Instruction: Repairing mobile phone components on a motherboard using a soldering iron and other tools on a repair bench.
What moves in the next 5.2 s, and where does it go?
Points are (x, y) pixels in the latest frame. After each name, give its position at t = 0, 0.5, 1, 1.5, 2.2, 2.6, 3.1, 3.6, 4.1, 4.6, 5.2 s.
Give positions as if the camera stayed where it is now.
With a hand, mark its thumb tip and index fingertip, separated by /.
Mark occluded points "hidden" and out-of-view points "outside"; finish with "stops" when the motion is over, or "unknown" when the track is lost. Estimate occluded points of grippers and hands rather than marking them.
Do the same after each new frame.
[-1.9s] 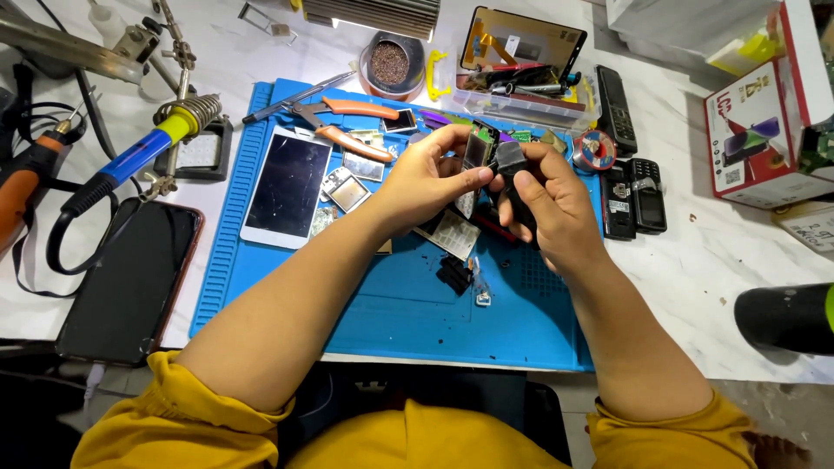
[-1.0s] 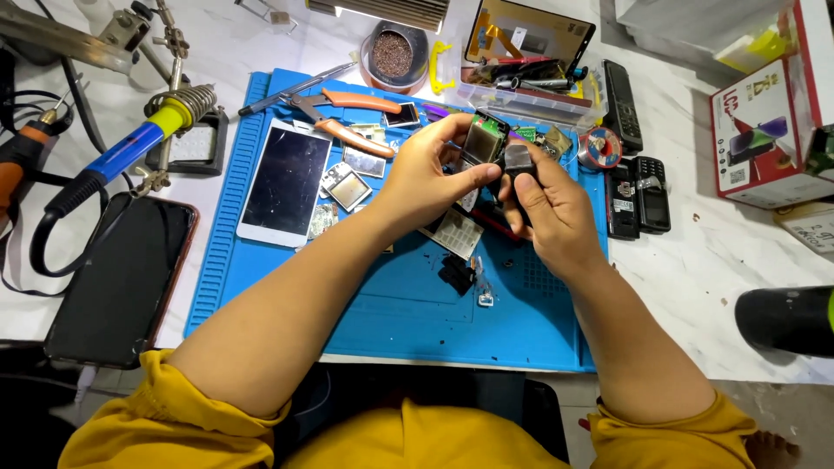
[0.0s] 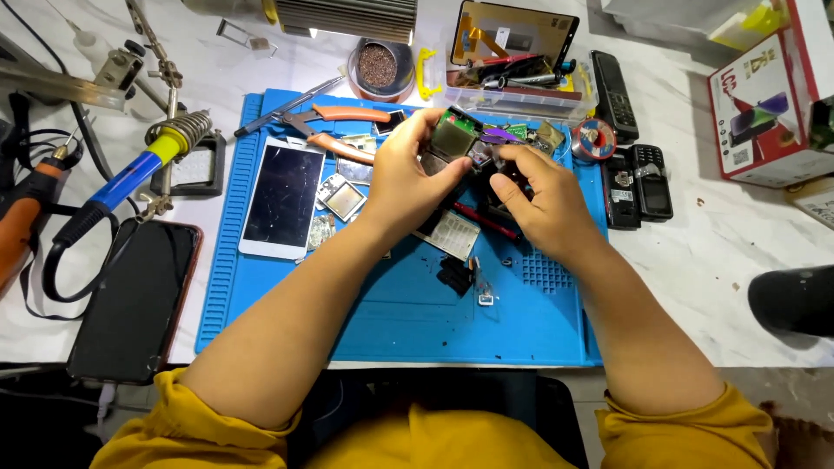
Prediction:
green phone circuit board with small screen: (450, 143) (436, 138) (457, 155) (491, 186) (484, 188) (488, 192) (491, 196) (487, 192) stops
black phone front housing: (500, 186) (500, 180) (543, 188) stops
gray precision screwdriver with black cap: hidden (509, 221) (552, 154) (605, 163) (566, 163) (575, 162) (582, 153) (575, 156) (567, 152) (566, 161) (575, 158)
left hand: (470, 163)/(454, 116) (455, 150)/(446, 121) (473, 170)/(464, 145) (508, 205)/(500, 177) (500, 205)/(495, 169) (503, 210)/(502, 178) (505, 216)/(506, 185) (504, 213)/(502, 179) (498, 209)/(497, 175) (500, 216)/(498, 181) (496, 204)/(494, 172)
right hand: (493, 170)/(493, 154) (511, 198)/(513, 195) (541, 172)/(548, 146) (562, 174)/(662, 157) (536, 178)/(616, 148) (542, 181)/(613, 144) (544, 176)/(620, 126) (549, 174)/(618, 126) (546, 170)/(600, 121) (531, 180)/(599, 131) (563, 167)/(621, 130)

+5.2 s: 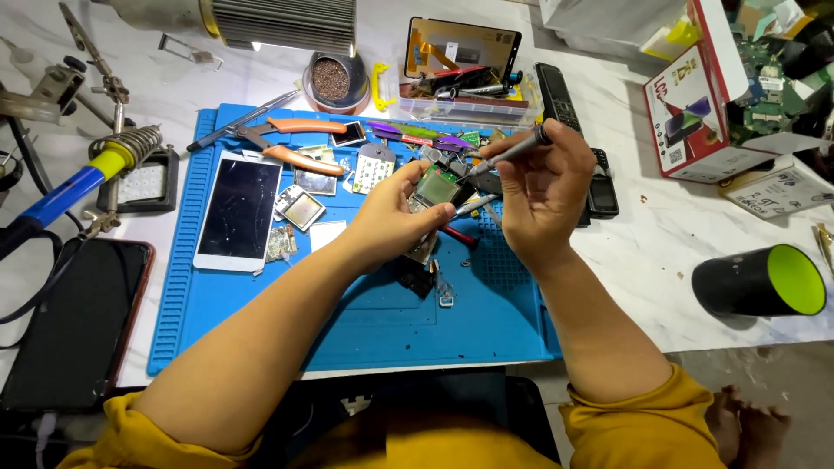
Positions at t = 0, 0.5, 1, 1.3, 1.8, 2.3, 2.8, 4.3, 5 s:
gray precision screwdriver with black cap: (508, 154) (506, 154) (498, 162) (507, 155) (499, 162) (505, 155) (527, 160) (501, 164) (484, 182)
left hand: (449, 204)/(446, 174) (454, 209)/(447, 175) (451, 209)/(448, 176) (454, 209)/(450, 177) (454, 216)/(449, 182) (448, 212)/(443, 178) (449, 213)/(444, 174) (457, 226)/(453, 186) (457, 226)/(452, 186)
right hand: (501, 164)/(547, 127) (494, 166)/(549, 127) (478, 173)/(542, 132) (490, 167)/(553, 129) (481, 172)/(541, 139) (500, 164)/(547, 126) (508, 169)/(585, 135) (473, 174)/(538, 142) (465, 190)/(509, 157)

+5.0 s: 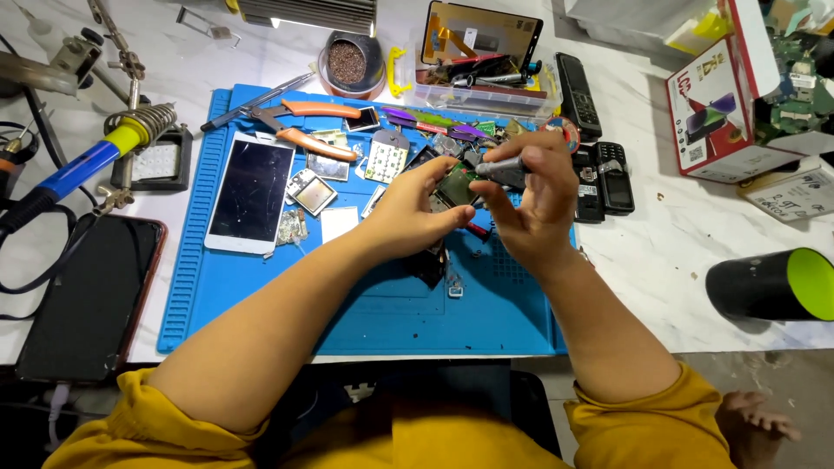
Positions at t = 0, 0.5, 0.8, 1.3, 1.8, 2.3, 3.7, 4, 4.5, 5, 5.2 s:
gray precision screwdriver with black cap: (503, 169) (525, 146) (512, 148) (530, 149) (541, 167) (532, 155) (530, 142) (530, 140) (527, 138) stops
left hand: (472, 215)/(468, 174) (475, 223)/(474, 185) (473, 219)/(471, 178) (477, 212)/(458, 154) (478, 211)/(475, 176) (484, 223)/(481, 185) (477, 221)/(474, 181) (476, 217)/(470, 179) stops
right hand: (482, 178)/(531, 143) (500, 159)/(562, 117) (498, 165)/(545, 118) (527, 154)/(568, 120) (508, 175)/(555, 129) (504, 159)/(581, 136) (521, 153)/(571, 111) (512, 151)/(572, 106) (513, 147)/(578, 101) (508, 153)/(584, 110) (504, 154)/(564, 111)

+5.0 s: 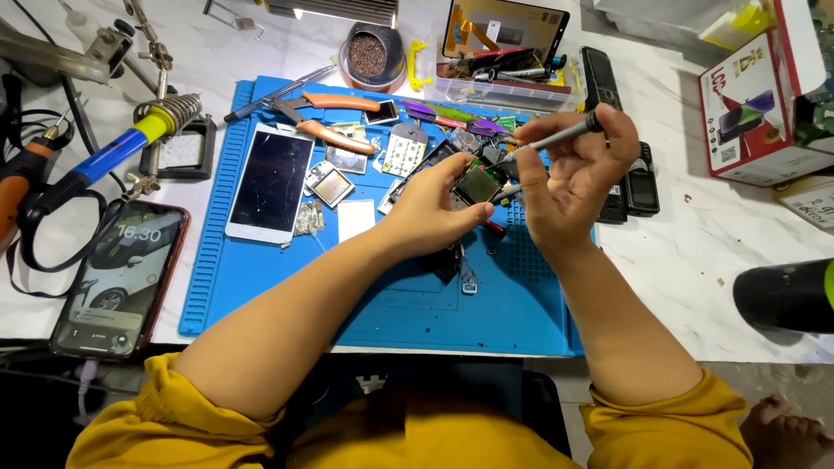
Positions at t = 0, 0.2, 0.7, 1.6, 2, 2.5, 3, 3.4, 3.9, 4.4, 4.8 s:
green phone circuit board with small screen: (477, 185) (478, 187) (479, 190) (471, 162) (472, 160) (453, 156) (460, 167) (461, 171) (461, 173) (463, 161) (448, 145)
gray precision screwdriver with black cap: (550, 139) (543, 138) (550, 138) (580, 141) (586, 138) (501, 147) (497, 141) (491, 145) (485, 147) (491, 138) (483, 143)
left hand: (486, 209)/(480, 174) (486, 213)/(483, 177) (493, 216)/(488, 178) (482, 170)/(486, 148) (482, 169)/(477, 155) (468, 170)/(467, 142) (467, 182)/(468, 152) (469, 186)/(467, 154) (470, 186)/(468, 169) (466, 182)/(468, 148) (457, 159)/(457, 125)
right hand: (527, 149)/(608, 106) (523, 151)/(588, 107) (536, 146)/(605, 102) (540, 151)/(647, 119) (551, 147)/(645, 123) (474, 153)/(466, 149) (480, 148)/(479, 151) (484, 150)/(482, 157) (483, 158)/(484, 162) (492, 158)/(495, 163) (486, 167)/(487, 167)

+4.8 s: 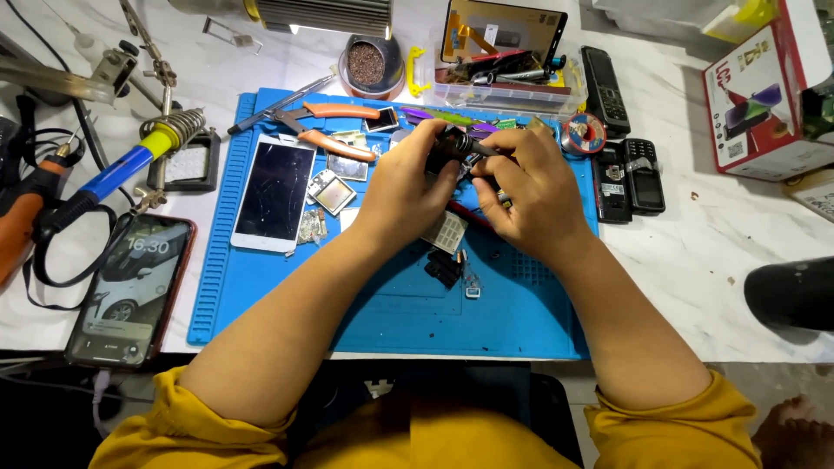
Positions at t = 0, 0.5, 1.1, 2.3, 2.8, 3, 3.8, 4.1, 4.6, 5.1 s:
green phone circuit board with small screen: (444, 151) (457, 154) (464, 163) (453, 184) (418, 154) (434, 175) (446, 180) (433, 183) (463, 154) (463, 159)
gray precision screwdriver with black cap: (480, 149) (514, 133) (497, 127) (466, 154) (479, 138) (469, 149) (491, 147) (477, 161) (476, 157) (496, 155)
left hand: (454, 164)/(453, 130) (459, 162)/(460, 131) (469, 173)/(471, 139) (437, 136)/(442, 184) (408, 115)/(425, 161) (433, 127)/(461, 169) (433, 125)/(459, 194) (405, 120)/(459, 175) (451, 145)/(471, 135) (479, 184)/(471, 130)
right hand: (483, 172)/(483, 172) (504, 149)/(496, 148) (490, 154)/(483, 153) (472, 190)/(457, 196) (464, 184)/(459, 166) (436, 238)/(460, 157) (476, 171)/(481, 178) (464, 185)/(471, 184) (458, 186)/(481, 188) (490, 169)/(521, 163)

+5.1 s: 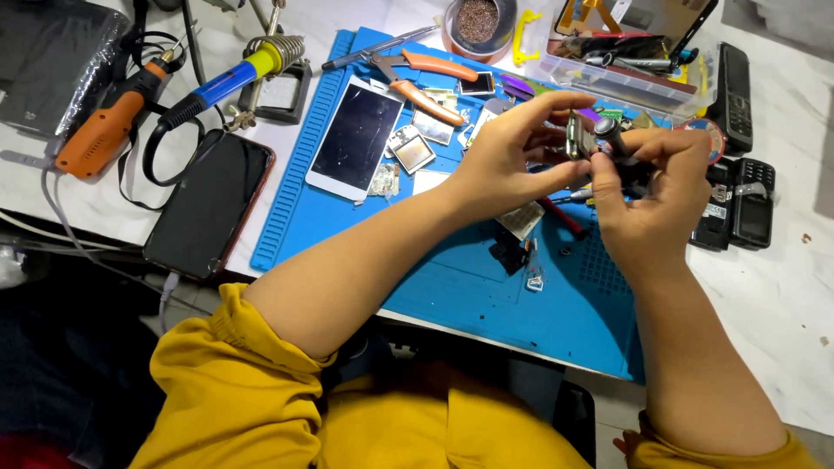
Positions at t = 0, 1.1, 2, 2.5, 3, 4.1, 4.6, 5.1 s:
green phone circuit board with small screen: (575, 138) (596, 139) (585, 137) (587, 135) (608, 128) (623, 120) (607, 138) (587, 143)
gray precision screwdriver with black cap: (615, 141) (686, 134) (639, 132) (657, 137) (673, 151) (687, 147) (671, 160) (655, 164)
blue and yellow soldering iron: (229, 82) (229, 82) (229, 82) (229, 82) (229, 82) (229, 82) (232, 92) (275, 161)
left hand: (585, 170)/(595, 107) (603, 170)/(600, 114) (600, 154)/(586, 111) (597, 160)/(592, 111) (591, 163)/(596, 102) (391, 119)/(362, 120) (226, 130)/(233, 97) (241, 186)/(223, 178)
right hand: (602, 155)/(644, 155) (654, 143)/(673, 123) (660, 136)/(628, 141) (613, 153)/(632, 150) (623, 151)/(649, 111) (644, 132)/(656, 154) (627, 148)/(645, 170) (611, 153)/(626, 169)

